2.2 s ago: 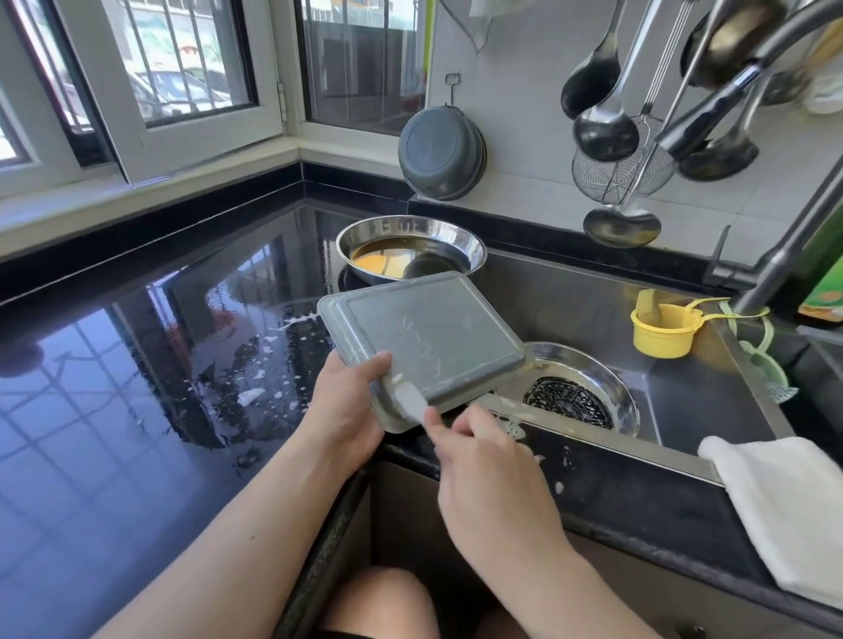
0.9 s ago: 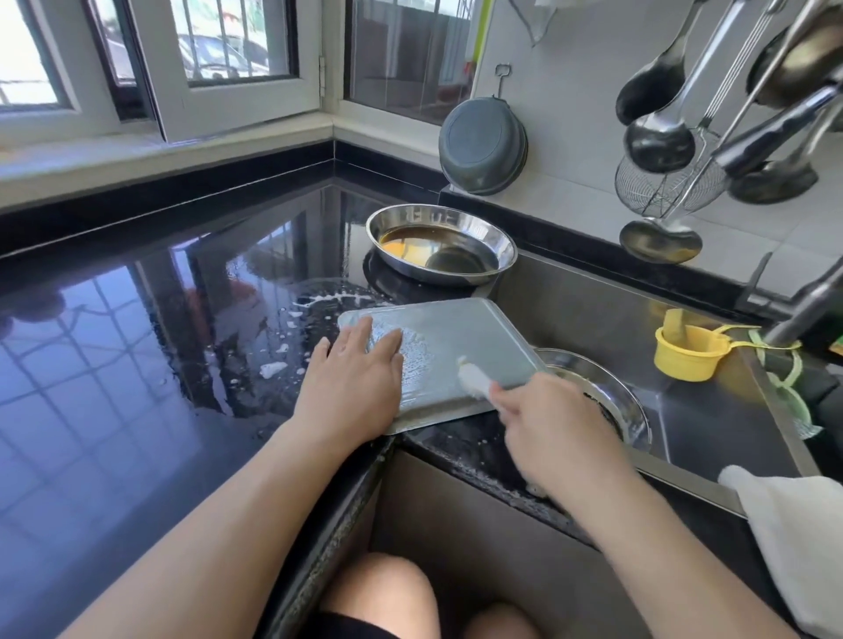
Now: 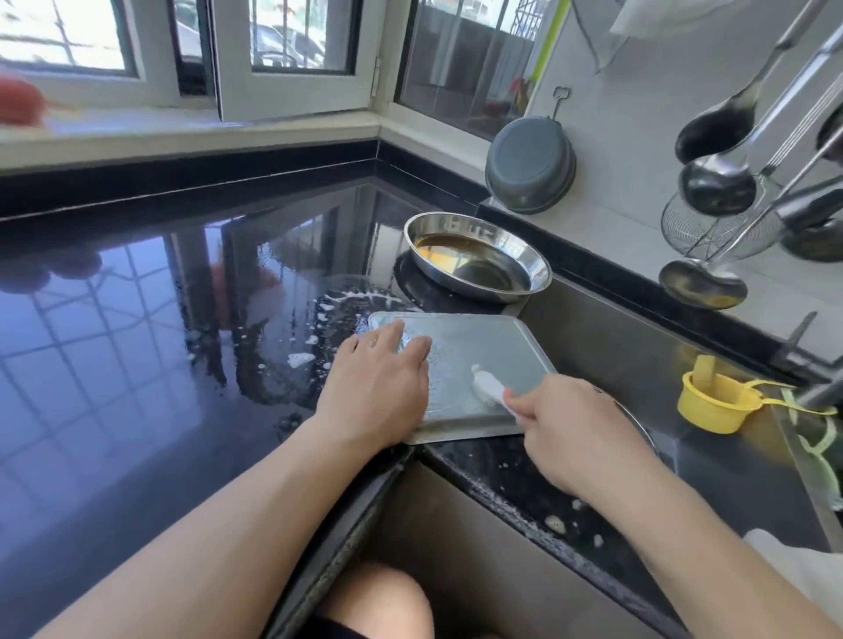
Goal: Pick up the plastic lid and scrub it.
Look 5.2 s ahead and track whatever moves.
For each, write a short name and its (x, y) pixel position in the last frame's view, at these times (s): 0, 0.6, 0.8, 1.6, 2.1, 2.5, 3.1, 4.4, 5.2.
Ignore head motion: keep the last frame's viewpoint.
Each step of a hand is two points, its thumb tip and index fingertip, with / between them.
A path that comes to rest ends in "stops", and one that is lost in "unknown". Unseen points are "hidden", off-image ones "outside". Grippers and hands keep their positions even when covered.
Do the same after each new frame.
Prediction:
small white scrub brush: (494, 390) (462, 390) (485, 376) (490, 366) (506, 347) (461, 354) (479, 319) (530, 379) (579, 423)
right hand: (520, 409)/(493, 388) (493, 404)/(469, 387) (511, 395)/(486, 377) (517, 378)/(490, 362) (530, 352)/(509, 347) (496, 364)/(468, 354) (506, 329)/(490, 329) (562, 390)/(537, 376) (611, 440)/(584, 421)

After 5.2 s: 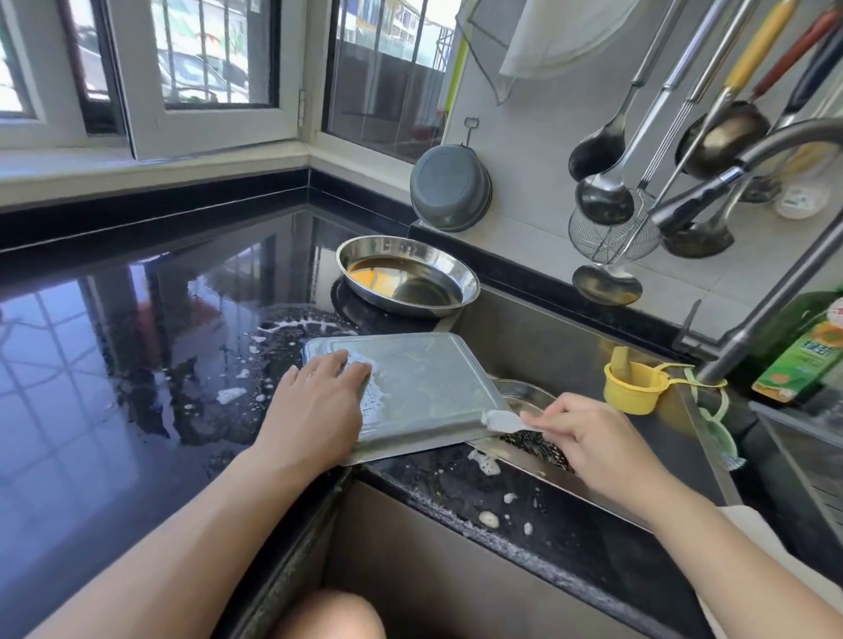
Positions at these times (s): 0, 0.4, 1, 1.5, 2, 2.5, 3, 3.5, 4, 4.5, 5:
gray rectangular tray-like lid: (402, 387) (405, 387) (404, 387) (408, 390) (406, 385) (406, 392) (413, 401) (426, 409) (426, 407) (427, 409) (465, 431)
small white scrub brush: (507, 422) (387, 449) (408, 445) (522, 420) (529, 383) (526, 406) (539, 426) (539, 424) (531, 410) (527, 407) (562, 403)
left hand: (355, 379)/(363, 362) (361, 385)/(368, 365) (365, 377)/(371, 363) (344, 388)/(374, 365) (449, 350)/(421, 319) (457, 355)/(438, 331) (469, 371)/(456, 342) (481, 378)/(468, 350) (481, 380)/(466, 347) (482, 382)/(463, 347) (506, 408)/(495, 382)
right hand: (536, 433)/(511, 419) (422, 433)/(410, 431) (447, 432)/(426, 434) (547, 425)/(532, 415) (551, 400)/(534, 401) (546, 423)/(550, 439) (561, 431)/(595, 451) (556, 429)/(576, 440) (552, 423)/(567, 435) (548, 413)/(561, 433) (584, 410)/(567, 404)

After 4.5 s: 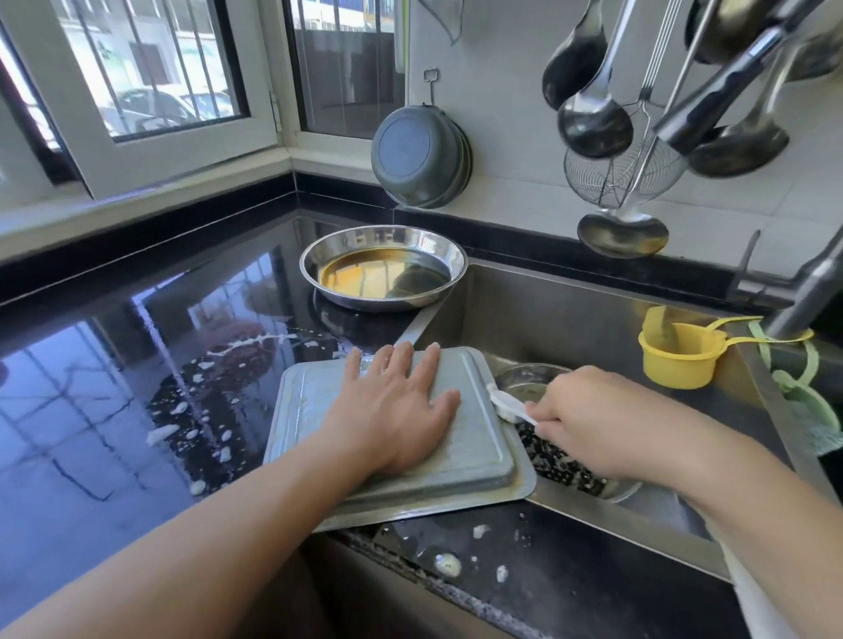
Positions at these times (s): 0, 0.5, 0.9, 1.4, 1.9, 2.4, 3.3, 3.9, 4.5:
gray rectangular tray-like lid: (393, 422) (430, 447) (427, 444) stops
small white scrub brush: (511, 406) (562, 393) (461, 364) (534, 375) (509, 418) (527, 395) (536, 527) (540, 387) (563, 571)
left hand: (451, 382)/(435, 340) (476, 413)/(471, 379) (474, 414)/(470, 387) (463, 406)/(457, 395) (446, 395)/(444, 398) (433, 401)/(435, 399) (437, 394)/(438, 396) stops
right hand: (537, 412)/(559, 435) (591, 400)/(570, 394) (476, 368)/(466, 361) (560, 376)/(542, 383) (536, 414)/(545, 431) (553, 400)/(564, 419) (569, 559)/(561, 553) (574, 413)/(558, 407) (625, 592)/(554, 544)

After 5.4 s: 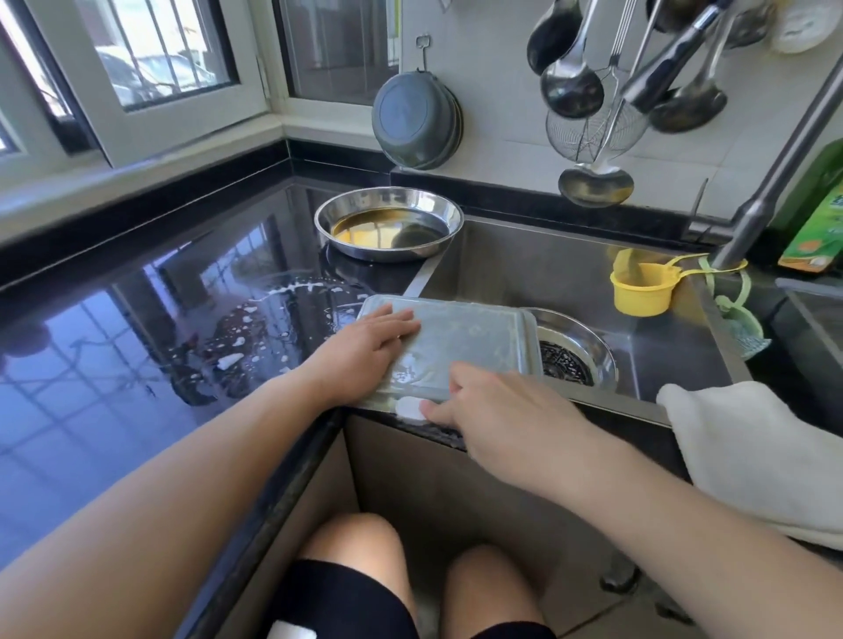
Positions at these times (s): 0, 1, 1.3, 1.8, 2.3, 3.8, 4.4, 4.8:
gray rectangular tray-like lid: (445, 349) (446, 359) (447, 358) (447, 356) (445, 358) (432, 389) stops
small white scrub brush: (415, 410) (443, 355) (450, 360) (528, 348) (560, 411) (523, 379) (535, 407) (480, 369)
left hand: (396, 336)/(419, 318) (397, 335)/(413, 322) (395, 333)/(413, 319) (396, 334)/(413, 318) (393, 334)/(413, 317) (456, 320)/(470, 302) (456, 319)/(462, 308) (381, 383)/(361, 346)
right hand: (433, 401)/(422, 407) (468, 354)/(445, 353) (475, 362)/(451, 363) (547, 356)/(522, 354) (587, 433)/(552, 412) (550, 392)/(530, 385) (562, 416)/(545, 413) (504, 369)/(476, 365)

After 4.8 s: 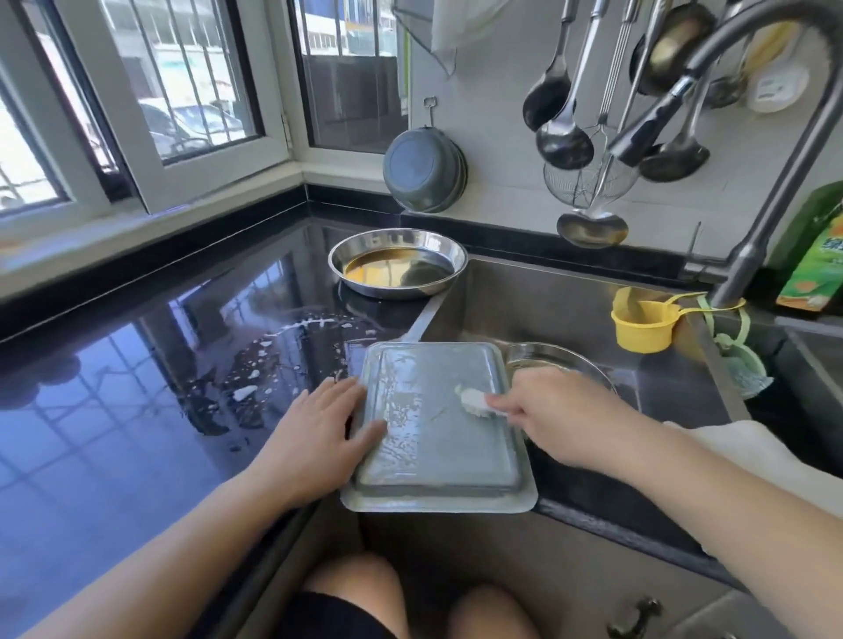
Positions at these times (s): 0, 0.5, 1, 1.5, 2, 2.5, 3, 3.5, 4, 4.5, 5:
small white scrub brush: (479, 403) (480, 343) (400, 337) (422, 358) (427, 422) (467, 462) (459, 495) (537, 477) (471, 336) (485, 345) (535, 343)
left hand: (386, 415)/(368, 379) (374, 412)/(367, 372) (375, 412)/(365, 372) (373, 411)/(365, 373) (369, 412)/(365, 376) (371, 409)/(367, 378) (372, 410)/(367, 382) (371, 409)/(366, 393) (370, 410)/(368, 378) (374, 409)/(388, 374) (403, 407)/(414, 386)
right hand: (502, 404)/(476, 400) (506, 350)/(486, 353) (432, 341)/(424, 359) (435, 357)/(419, 353) (451, 424)/(426, 417) (488, 468)/(463, 456) (533, 514)/(474, 487) (586, 493)/(543, 473) (492, 339)/(475, 333) (508, 350)/(487, 344) (561, 355)/(538, 343)

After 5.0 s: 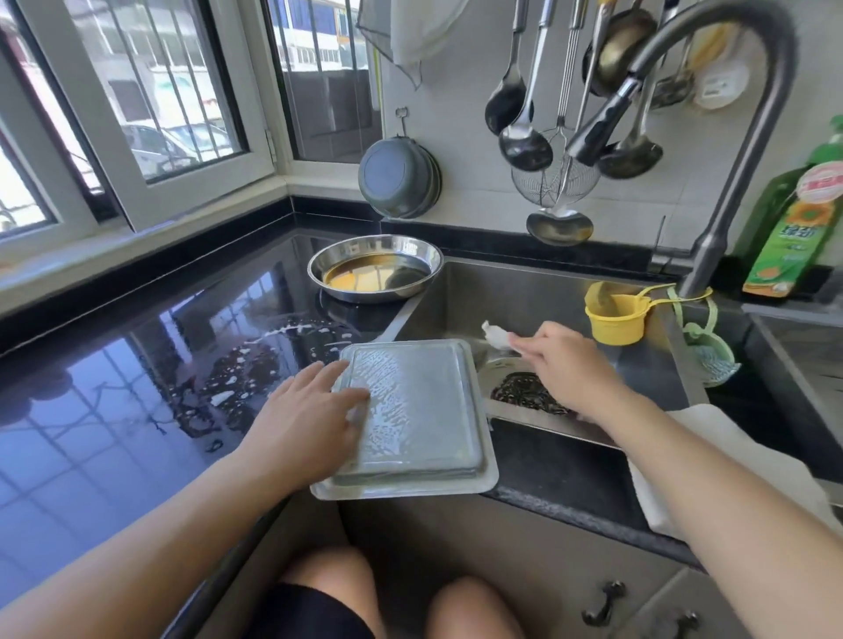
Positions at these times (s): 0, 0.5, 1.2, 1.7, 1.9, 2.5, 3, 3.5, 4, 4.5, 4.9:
gray rectangular tray-like lid: (408, 411) (412, 390) (384, 362) (377, 367) (373, 371) (373, 368) (371, 370) (382, 373) stops
small white scrub brush: (501, 339) (526, 325) (516, 328) (315, 338) (307, 337) (305, 338) (355, 319) (336, 330) (340, 326) (434, 317) (462, 333)
left hand: (366, 404)/(380, 384) (381, 433)/(400, 392) (323, 389)/(336, 377) (311, 388)/(292, 394) (311, 387)/(291, 398) (311, 387)/(298, 398) stops
right hand: (526, 350)/(504, 338) (546, 345)/(536, 323) (538, 349)/(524, 326) (336, 337)/(313, 330) (324, 337)/(305, 339) (331, 339)/(311, 338) (375, 324)/(373, 325) (356, 338)/(350, 338) (361, 333)/(355, 326) (460, 327)/(457, 328) (479, 335)/(467, 330)

